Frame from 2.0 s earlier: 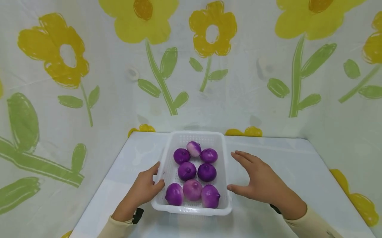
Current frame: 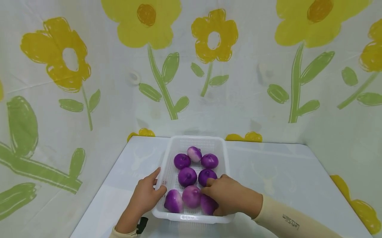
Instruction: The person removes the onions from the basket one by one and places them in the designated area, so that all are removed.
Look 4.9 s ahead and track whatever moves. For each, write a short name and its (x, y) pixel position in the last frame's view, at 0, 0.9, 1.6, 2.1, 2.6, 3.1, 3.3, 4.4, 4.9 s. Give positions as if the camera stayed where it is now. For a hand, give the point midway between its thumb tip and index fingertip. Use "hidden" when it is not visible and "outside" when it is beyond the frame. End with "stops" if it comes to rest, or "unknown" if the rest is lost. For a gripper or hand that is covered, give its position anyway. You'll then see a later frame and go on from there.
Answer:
purple onion: (208, 203) (213, 188) (236, 163) (244, 159) (241, 160) stops
right hand: (207, 206) (210, 189) (233, 164) (241, 159) (239, 159) (237, 160) (238, 160) (247, 164) (256, 176)

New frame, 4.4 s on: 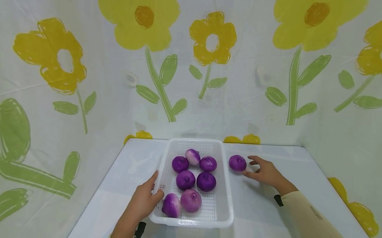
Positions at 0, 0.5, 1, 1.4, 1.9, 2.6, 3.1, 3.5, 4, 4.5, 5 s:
right hand: (246, 166) (254, 179) (261, 189) (259, 187) (240, 176) (206, 184) (195, 190) (191, 197) (192, 201) (191, 207) (189, 211)

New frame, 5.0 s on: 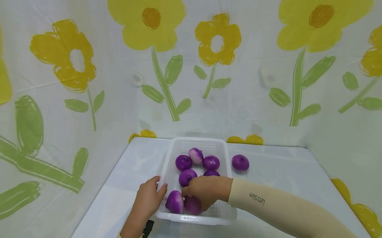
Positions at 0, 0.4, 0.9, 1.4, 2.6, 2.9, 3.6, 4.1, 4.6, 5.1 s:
pale pinkish-purple onion: (193, 204) (197, 205) (202, 200) (206, 191) (231, 172) (245, 168) (261, 163) (258, 165) stops
right hand: (192, 208) (196, 208) (200, 204) (206, 196) (230, 173) (244, 170) (262, 163) (260, 165) stops

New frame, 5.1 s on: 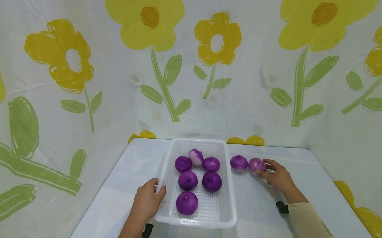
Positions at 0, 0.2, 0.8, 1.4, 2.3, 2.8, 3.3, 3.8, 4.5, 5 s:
right hand: (259, 167) (259, 167) (262, 168) (264, 168) (263, 168) (264, 168) (262, 165) (221, 162) (182, 190) (185, 198)

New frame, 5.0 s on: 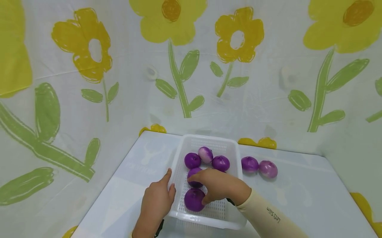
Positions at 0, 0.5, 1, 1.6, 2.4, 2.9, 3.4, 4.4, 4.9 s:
purple onion with a white patch: (195, 200) (195, 200) (193, 203) (193, 204) (194, 201) (195, 187) (198, 171) (245, 162) (263, 167)
right hand: (194, 194) (194, 202) (193, 206) (193, 204) (194, 203) (193, 189) (198, 172) (246, 164) (265, 169)

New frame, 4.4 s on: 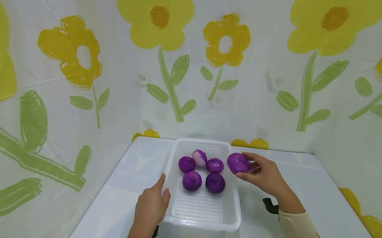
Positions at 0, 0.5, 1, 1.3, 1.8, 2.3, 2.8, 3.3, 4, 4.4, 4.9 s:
purple onion with a white patch: (238, 163) (256, 167) (274, 168) (278, 168) (281, 172) stops
right hand: (238, 165) (258, 169) (276, 169) (281, 169) (285, 172) (284, 174) stops

